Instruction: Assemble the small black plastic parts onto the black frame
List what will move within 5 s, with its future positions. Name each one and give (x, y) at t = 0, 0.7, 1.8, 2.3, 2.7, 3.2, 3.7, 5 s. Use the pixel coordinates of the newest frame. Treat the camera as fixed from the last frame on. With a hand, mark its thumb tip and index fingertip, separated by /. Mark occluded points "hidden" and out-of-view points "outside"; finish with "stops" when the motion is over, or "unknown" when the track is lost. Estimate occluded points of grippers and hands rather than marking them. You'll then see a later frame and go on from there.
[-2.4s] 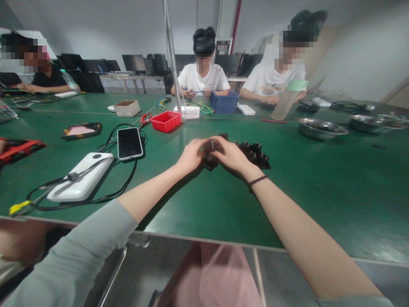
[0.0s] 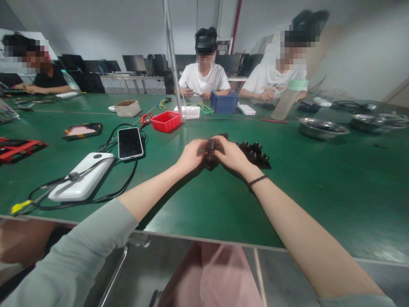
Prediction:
right hand: (214, 151)/(209, 140) (212, 150)/(211, 140) (210, 150)/(211, 139) (210, 149)/(211, 140) (211, 149)/(210, 139) (211, 149)/(209, 140) (212, 149)/(209, 140) (216, 138)/(216, 134)

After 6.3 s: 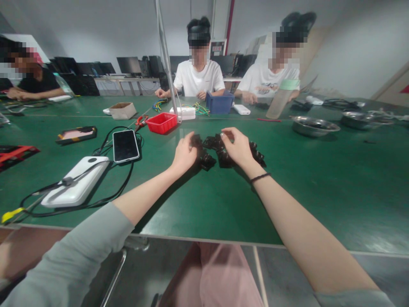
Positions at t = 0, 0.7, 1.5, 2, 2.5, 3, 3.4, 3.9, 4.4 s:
small black plastic part: hidden hidden (216, 149) (213, 148) (210, 147) stops
right hand: (221, 134)/(220, 133) (221, 143)/(223, 148) (219, 145)/(218, 149) (217, 150)/(213, 148) (216, 152)/(209, 146) (217, 153)/(208, 148) (216, 150)/(209, 144) (213, 149)/(209, 144) (213, 149)/(209, 145)

